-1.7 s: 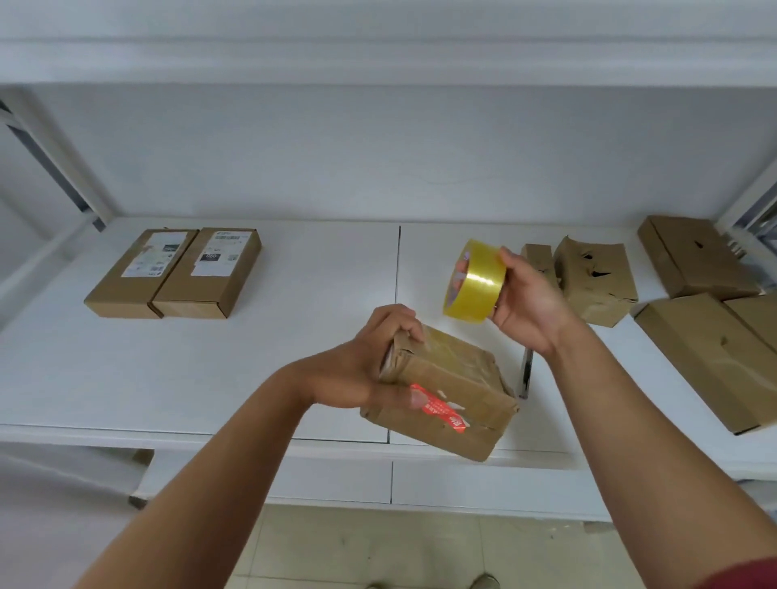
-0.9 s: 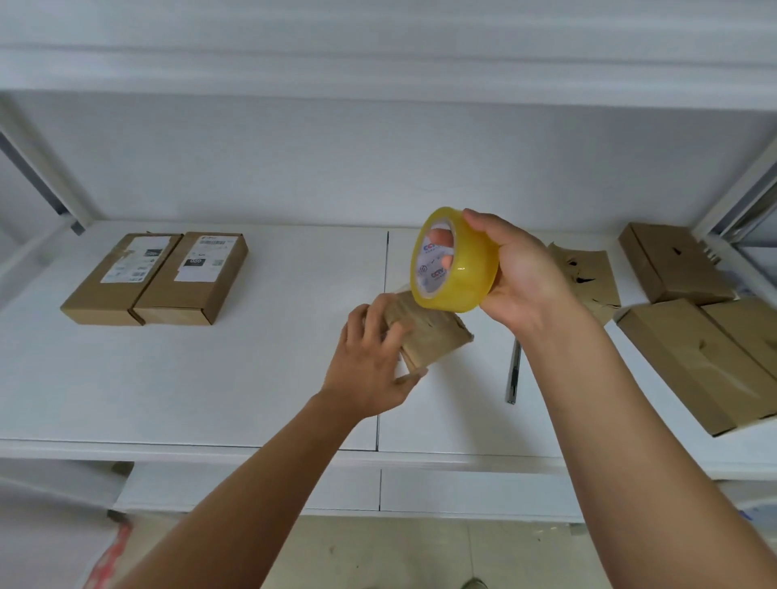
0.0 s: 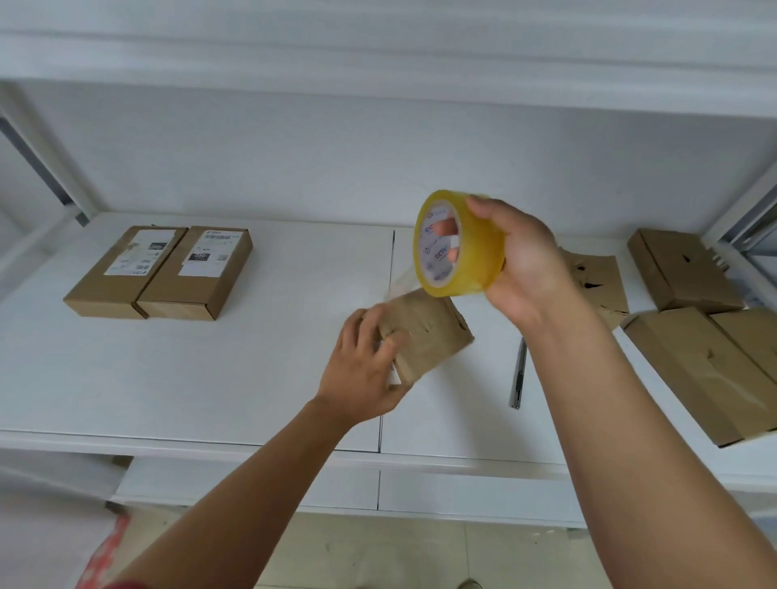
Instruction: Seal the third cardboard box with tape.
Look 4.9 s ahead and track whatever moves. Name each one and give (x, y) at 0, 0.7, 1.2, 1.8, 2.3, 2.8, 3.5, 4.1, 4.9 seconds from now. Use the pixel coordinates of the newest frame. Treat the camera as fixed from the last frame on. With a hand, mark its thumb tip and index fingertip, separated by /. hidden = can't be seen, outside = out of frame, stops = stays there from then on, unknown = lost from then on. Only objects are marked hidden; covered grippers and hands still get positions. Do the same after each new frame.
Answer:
cardboard box with red sticker and shipping label: (421, 335) (376, 272) (391, 285) (408, 317) (408, 316) (406, 314) (408, 312) stops
yellow tape roll: (458, 243) (446, 320) (458, 349) (473, 384) (475, 385) (476, 380) (476, 380) (570, 402) (614, 398)
slim metal utility knife: (518, 372) (518, 372) (518, 372) (518, 372) (518, 372) (549, 373) (593, 351) (652, 362) (598, 307)
left hand: (412, 369)/(400, 331) (393, 300)/(348, 278) (412, 312)/(359, 284) (426, 344)/(378, 324) (430, 336)/(415, 301) (432, 345)/(437, 336) (424, 331)/(419, 309) (431, 323)/(427, 299) (431, 326)/(418, 295)
right hand: (464, 205)/(447, 212) (441, 286)/(438, 313) (453, 322)/(457, 342) (466, 352)/(470, 365) (473, 355)/(475, 376) (513, 352)/(532, 369) (518, 340)/(515, 344) (535, 360)/(562, 357) (490, 297)/(489, 300)

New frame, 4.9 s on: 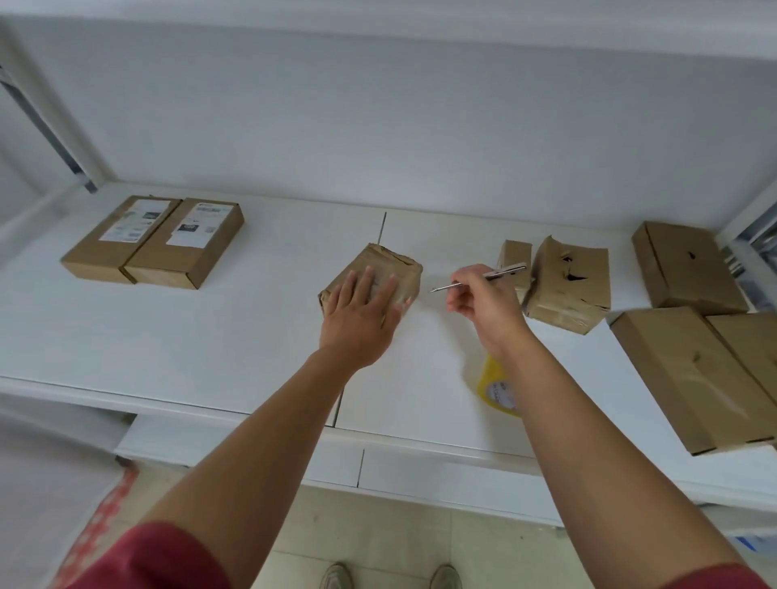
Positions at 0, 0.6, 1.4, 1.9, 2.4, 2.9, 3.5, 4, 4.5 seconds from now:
cardboard box with red sticker and shipping label: (375, 285) (371, 282) (370, 282) (371, 282) (368, 283) (367, 284) (355, 283) (355, 291) (355, 291)
slim metal utility knife: (480, 278) (455, 284) (448, 284) (452, 282) (455, 283) (440, 294) (444, 293) (444, 295) (471, 298)
left hand: (397, 307)/(389, 275) (385, 300)/(387, 272) (384, 302)/(386, 272) (393, 301)/(386, 274) (393, 301)/(385, 274) (393, 299)/(384, 272) (383, 295)/(376, 272) (430, 300)/(416, 294) (403, 316)/(410, 301)
right hand: (456, 280)/(454, 283) (446, 288)/(438, 290) (438, 286)/(433, 288) (452, 285)/(432, 279) (440, 280)/(430, 289) (417, 310)/(433, 306) (430, 314)/(438, 308) (429, 317)/(436, 310) (447, 296)/(458, 300)

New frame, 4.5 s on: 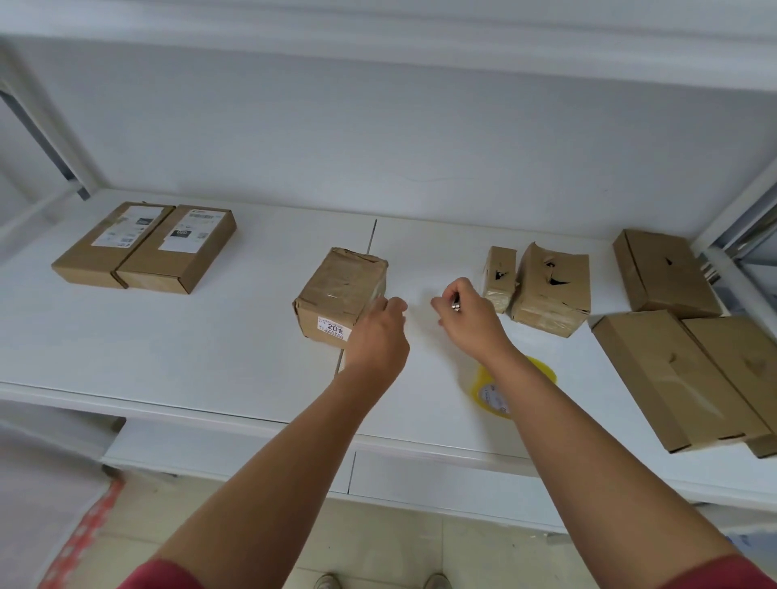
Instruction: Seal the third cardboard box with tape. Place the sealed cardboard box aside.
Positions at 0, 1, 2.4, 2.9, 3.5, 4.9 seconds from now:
cardboard box with red sticker and shipping label: (341, 295) (341, 295) (278, 348) (275, 350) (287, 350) (230, 284)
slim metal utility knife: (456, 301) (481, 269) (509, 345) stops
left hand: (390, 319)/(398, 304) (403, 329)/(413, 317) (285, 335)/(282, 292) (276, 297)/(280, 318) (292, 296)/(285, 311) (219, 288)/(234, 294)
right hand: (434, 299)/(444, 303) (481, 278)/(486, 283) (305, 305)/(318, 317) (298, 287)/(313, 307) (321, 291)/(328, 307) (237, 302)/(291, 264)

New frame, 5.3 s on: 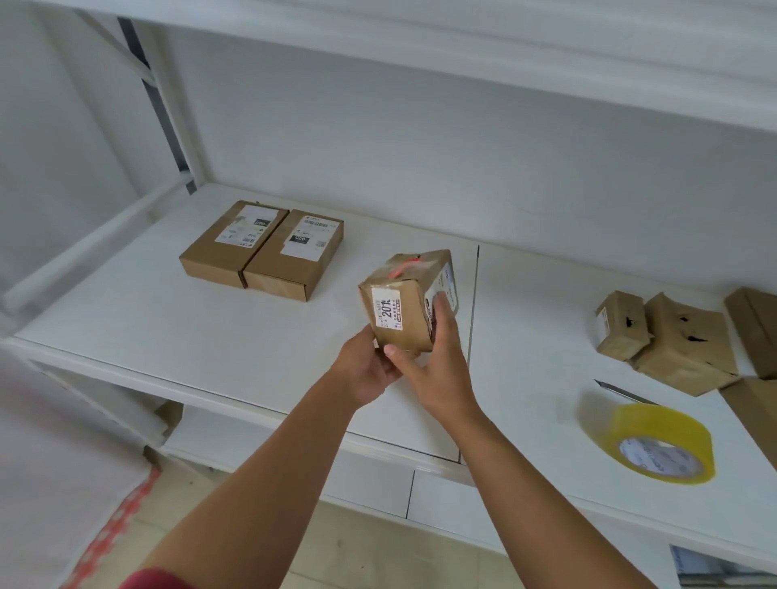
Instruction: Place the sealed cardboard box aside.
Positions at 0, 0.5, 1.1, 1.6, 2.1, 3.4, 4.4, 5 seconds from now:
cardboard box with red sticker and shipping label: (409, 300) (415, 297) (382, 279) (362, 248) (358, 243) (372, 229) (366, 231) (366, 231)
flat cardboard box with white label: (232, 243) (232, 243) (232, 243) (232, 243) (232, 243) (257, 216) stops
flat cardboard box with white label: (294, 254) (294, 254) (294, 254) (294, 254) (294, 254) (307, 224) stops
left hand: (382, 332)/(403, 325) (370, 301)/(378, 315) (319, 320)/(318, 320) (319, 322)/(314, 312) (309, 310)/(311, 315) (269, 241)/(258, 250) (582, 383)/(569, 371) (653, 346)/(651, 358)
right hand: (390, 344)/(436, 292) (410, 340)/(405, 301) (377, 313)/(395, 270) (356, 290)/(361, 254) (342, 276)/(359, 250) (350, 224)/(396, 241) (648, 429)/(648, 416) (746, 407)/(737, 408)

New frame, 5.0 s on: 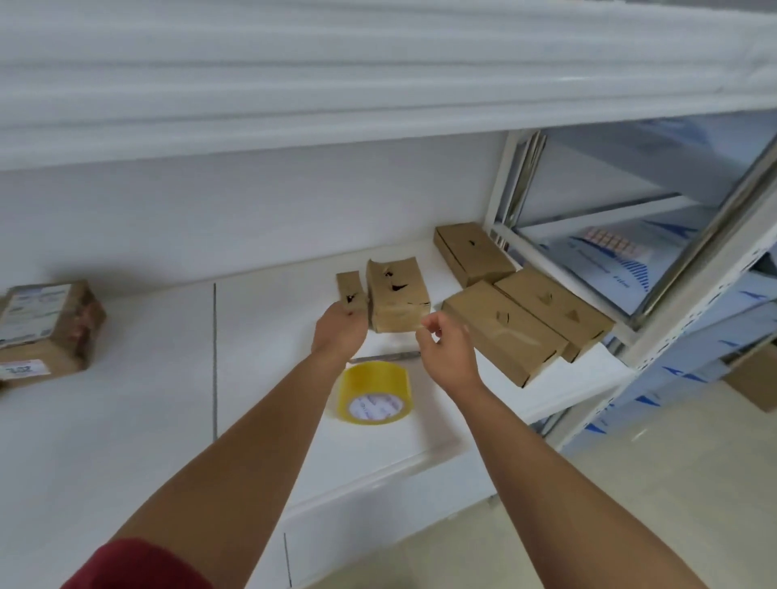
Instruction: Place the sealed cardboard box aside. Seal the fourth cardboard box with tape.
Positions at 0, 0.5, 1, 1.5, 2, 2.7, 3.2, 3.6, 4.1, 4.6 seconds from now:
yellow tape roll: (374, 392) (374, 392) (374, 392) (374, 392) (374, 392) (374, 392) (374, 392) (374, 392) (374, 394) (350, 373)
cardboard box with two punctures: (398, 294) (398, 294) (398, 288) (405, 282) (271, 292) (202, 444) (196, 444) (191, 446) (173, 443) (173, 443)
left hand: (353, 314)/(357, 325) (371, 299)/(364, 295) (397, 286)/(398, 293) (394, 265)/(389, 285) (239, 292)/(220, 281) (176, 443)/(151, 440) (170, 442)/(141, 404) (155, 422)/(138, 392) (335, 393)/(354, 380) (294, 384)/(311, 385)
right hand: (422, 330)/(420, 333) (437, 323)/(435, 324) (418, 299)/(416, 305) (422, 298)/(420, 307) (314, 290)/(318, 282) (200, 435)/(233, 409) (203, 418)/(246, 406) (238, 381)/(270, 359) (361, 367)/(381, 384) (339, 345)/(362, 358)

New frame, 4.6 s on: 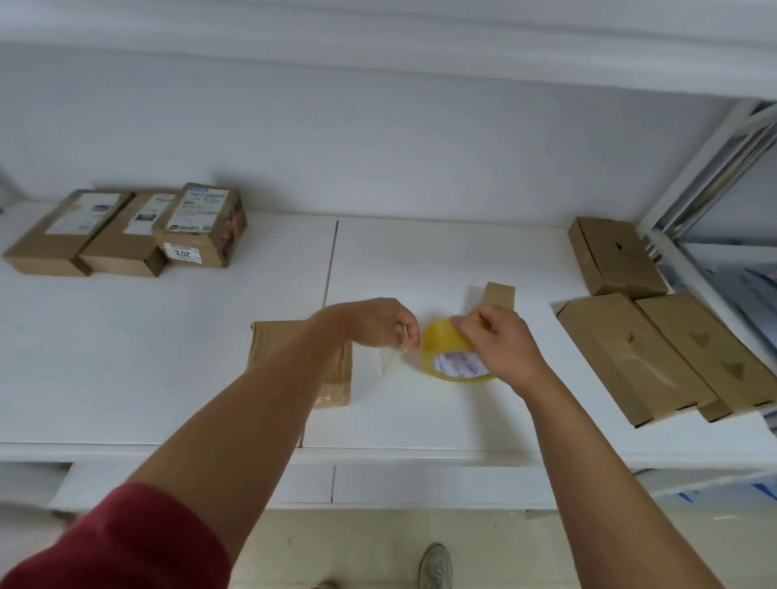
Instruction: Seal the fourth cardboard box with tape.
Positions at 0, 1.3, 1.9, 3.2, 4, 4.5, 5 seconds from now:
yellow tape roll: (459, 350) (496, 390) stops
slim metal utility knife: hidden (466, 342) (470, 327) (477, 315) (457, 305) (445, 306) (450, 311)
left hand: (397, 340)/(414, 347) (430, 368)/(438, 374) (422, 367)/(430, 371) (404, 359)/(404, 364) (338, 331)/(342, 341) (341, 339)/(339, 350) (343, 335)/(341, 346)
right hand: (455, 318)/(475, 339) (481, 349)/(492, 360) (493, 336)/(493, 335) (482, 308)/(471, 321) (463, 294)/(451, 304) (446, 304)/(437, 311) (453, 302)/(441, 312)

